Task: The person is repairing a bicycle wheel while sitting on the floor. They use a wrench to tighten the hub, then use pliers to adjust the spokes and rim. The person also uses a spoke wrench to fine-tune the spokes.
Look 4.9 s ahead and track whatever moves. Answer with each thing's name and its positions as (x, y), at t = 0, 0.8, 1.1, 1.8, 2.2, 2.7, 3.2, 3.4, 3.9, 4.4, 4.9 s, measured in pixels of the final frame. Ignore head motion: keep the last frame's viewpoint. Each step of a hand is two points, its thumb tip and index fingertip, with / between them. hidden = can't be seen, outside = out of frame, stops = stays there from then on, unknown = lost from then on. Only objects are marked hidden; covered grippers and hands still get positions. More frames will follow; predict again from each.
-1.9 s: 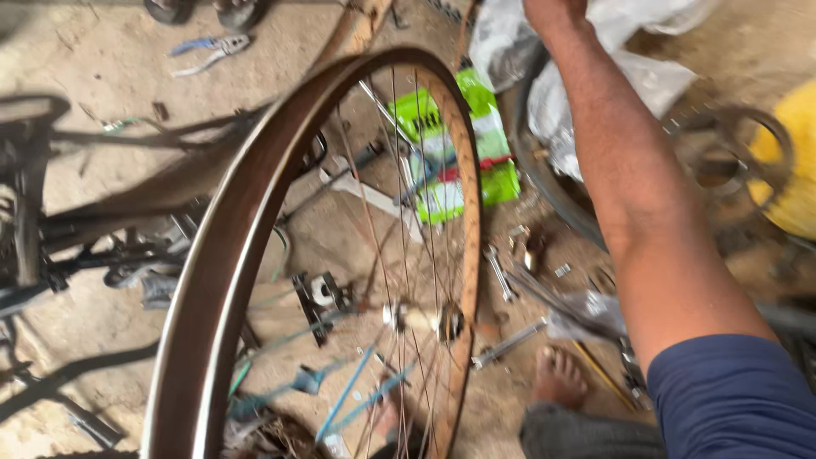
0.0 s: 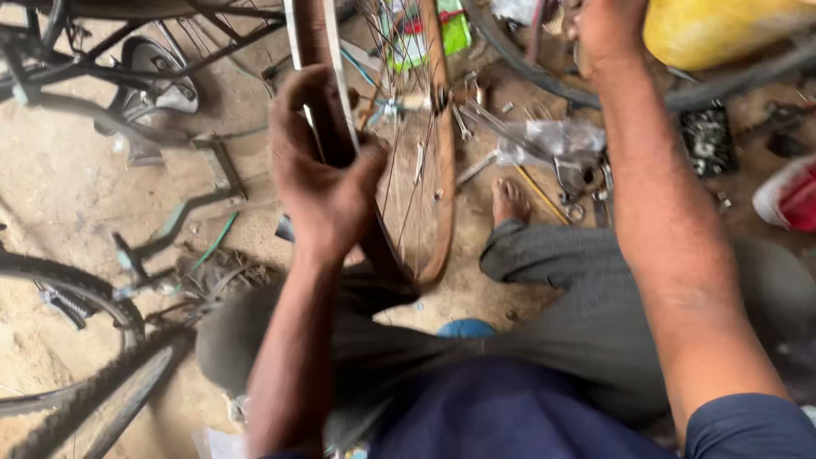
rusty spoked bicycle wheel: (389, 108) (448, 186) (448, 186) (448, 186) (448, 186) (448, 186) (439, 184) stops
red-handled slip-joint pliers: (542, 28) (526, 191) (493, 214) (479, 244) (478, 225) (443, 234) (435, 227) (436, 220) (434, 216) (424, 211) (425, 206)
left hand: (368, 151)/(321, 94) (367, 232)/(339, 235) (478, 222)/(482, 224) (481, 226)/(482, 240) (397, 183)/(387, 167) (409, 258)/(389, 233) (375, 268)/(342, 255) (360, 271)/(321, 265) (337, 242)/(325, 242) (344, 255)/(349, 263) (342, 252)/(349, 261)
right hand: outside (546, 167)/(511, 175) (501, 223)/(490, 226) (476, 262)/(467, 243) (469, 246)/(463, 245) (444, 269)/(426, 242) (444, 262)/(420, 241) (442, 257)/(419, 239) (450, 242)/(421, 231) (423, 231)/(401, 222) (416, 250)/(393, 244)

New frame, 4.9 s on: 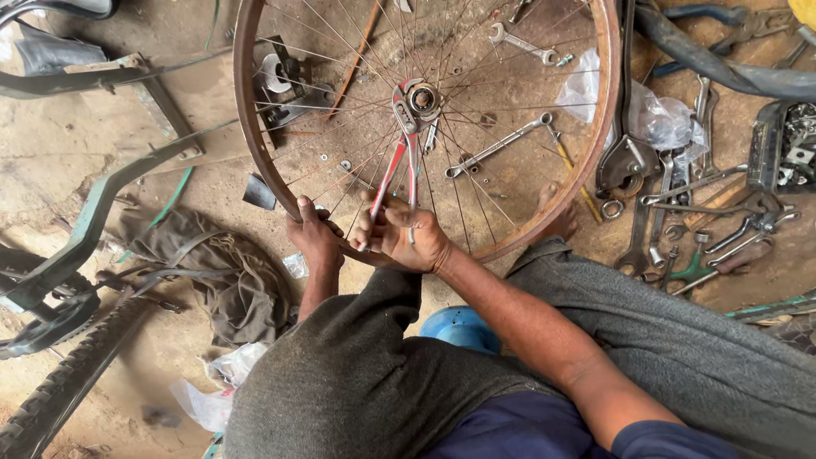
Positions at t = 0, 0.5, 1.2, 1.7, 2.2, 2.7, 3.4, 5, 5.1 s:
rusty spoked bicycle wheel: (423, 101) (422, 104) (424, 93) (424, 96) (424, 108) (422, 93) (423, 89) (449, 101) (439, 92)
red-handled slip-joint pliers: (404, 150) (415, 160) (401, 144) (407, 148) (442, 161) (409, 148) (400, 135) (456, 155) (429, 144)
left hand: (300, 197)/(310, 207) (288, 181)/(295, 193) (300, 197)/(299, 196) (285, 177)/(291, 185) (308, 200)/(320, 208) (293, 193)/(304, 194) (304, 204)/(317, 212) (323, 195)/(317, 187) (352, 234)/(347, 229)
right hand: (394, 212)/(364, 202) (420, 200)/(397, 225) (383, 213)/(360, 183) (408, 178)/(386, 204) (469, 190)/(451, 214) (415, 197)/(378, 195) (389, 205)/(363, 179) (473, 180)/(455, 205) (440, 174)/(415, 209)

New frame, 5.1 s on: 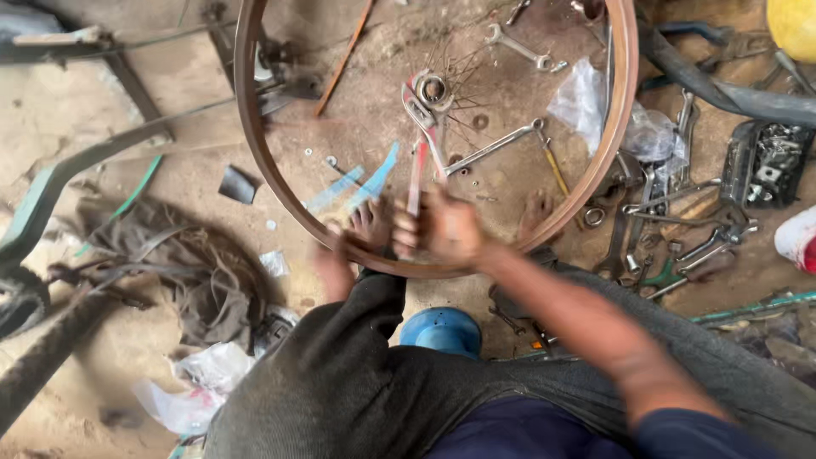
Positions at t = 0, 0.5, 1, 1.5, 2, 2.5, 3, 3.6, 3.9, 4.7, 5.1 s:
rusty spoked bicycle wheel: (432, 92) (439, 81) (422, 57) (429, 64) (431, 51) (430, 49) (425, 91) (432, 49) (444, 45) (437, 61) (432, 47)
red-handled slip-joint pliers: (423, 148) (451, 139) (405, 111) (407, 122) (427, 109) (429, 107) (422, 151) (413, 112) (439, 110) (412, 110) (420, 111)
left hand: (336, 233)/(330, 228) (250, 108)/(256, 114) (261, 120)/(271, 136) (334, 210)/(334, 209) (268, 114)/(261, 116) (240, 84)/(265, 121) (295, 214)/(315, 222) (306, 186)/(318, 192) (243, 67)/(259, 84) (313, 187)/(312, 175) (258, 140)/(269, 147)
right hand: (434, 180)/(406, 214) (472, 160)/(437, 199) (414, 140)/(398, 169) (413, 155)/(380, 167) (455, 135)/(411, 163) (443, 152)/(422, 168) (435, 186)/(400, 200) (417, 149)/(395, 156) (452, 144)/(417, 163) (419, 151)/(389, 158) (437, 145)/(404, 159)

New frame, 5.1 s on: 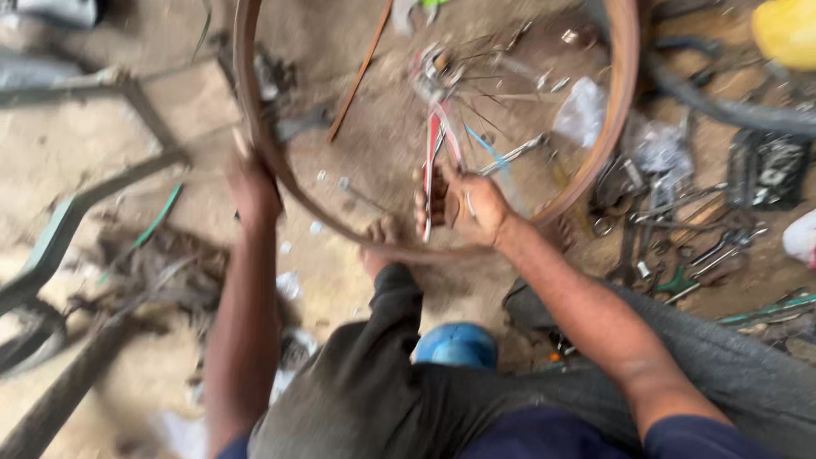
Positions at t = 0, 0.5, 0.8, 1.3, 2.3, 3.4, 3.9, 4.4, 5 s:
rusty spoked bicycle wheel: (437, 69) (439, 56) (444, 75) (449, 59) (528, 352) (494, 360) (494, 312) (495, 324) (506, 349)
red-handled slip-joint pliers: (439, 133) (435, 115) (444, 129) (523, 204) (652, 435) stops
left hand: (274, 164)/(283, 170) (316, 205)/(333, 204) (319, 196)/(308, 189) (292, 159)/(281, 159) (568, 392)/(465, 334) (518, 412)/(428, 373) (509, 403)/(440, 334) (522, 402)/(440, 340) (534, 408)/(448, 359)
right hand: (449, 163)/(417, 177) (440, 158)/(412, 166) (439, 166)/(411, 169) (492, 187)/(459, 164) (580, 75)/(579, 58) (594, 19)/(528, 43) (512, 101)/(505, 92) (600, 24)/(563, 32) (511, 117)/(510, 91)

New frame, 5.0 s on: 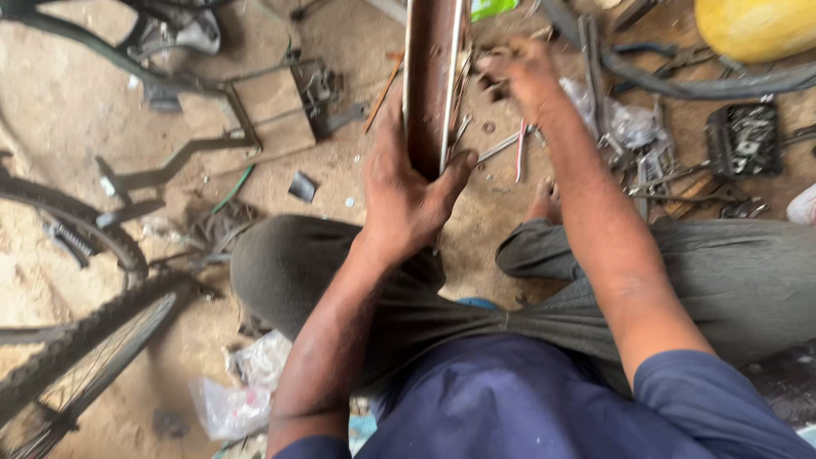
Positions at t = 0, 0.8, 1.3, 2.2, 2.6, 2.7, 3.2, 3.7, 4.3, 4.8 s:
rusty spoked bicycle wheel: (439, 79) (437, 73) (434, 86) (423, 75) (435, 77) (436, 75) (447, 77) (447, 83) (430, 103) (432, 109)
left hand: (471, 156)/(405, 78) (469, 154)/(406, 74) (462, 167)/(402, 88) (370, 152)/(327, 90) (380, 71)/(323, 8) (386, 67)/(331, 4) (421, 42)/(369, 1) (438, 66)/(382, 20) (372, 76)/(337, 51) outside
right hand: (483, 65)/(483, 53) (484, 69)/(486, 42) (499, 43)/(500, 55) (475, 65)/(478, 76) (496, 76)/(500, 87) (516, 67)/(517, 79) (581, 67)/(585, 55) (497, 68)/(495, 82) (712, 59)/(718, 45) (627, 84)/(592, 61)

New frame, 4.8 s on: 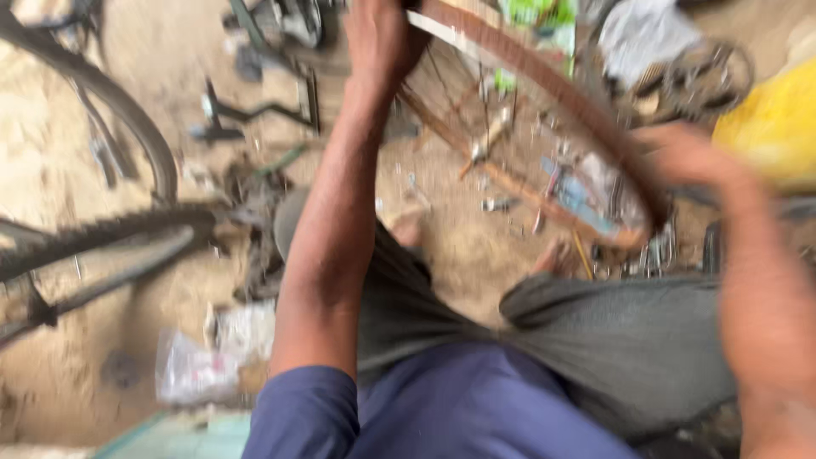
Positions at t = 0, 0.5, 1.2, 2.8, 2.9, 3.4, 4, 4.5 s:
rusty spoked bicycle wheel: (500, 128) (512, 133) (528, 137) (770, 132) (736, 113) (517, 89) (491, 93) (494, 105)
green metal truing stand with wooden base: (300, 99) (300, 99) (319, 109) (458, 151) (461, 144) (444, 142) (448, 137) (448, 137)
left hand: (426, 5)/outside outside outside/(256, 4) (476, 87)/(473, 69) (412, 55)/(390, 35) (375, 57)/(361, 49) (414, 102)/(389, 89) (461, 121)/(448, 107)
right hand: (652, 165)/(627, 141) (517, 156)/(516, 153) (523, 163)/(533, 147) outside (803, 70)/(800, 74) (510, 150)/(511, 152) (471, 129)/(473, 126) (474, 130)/(465, 127)

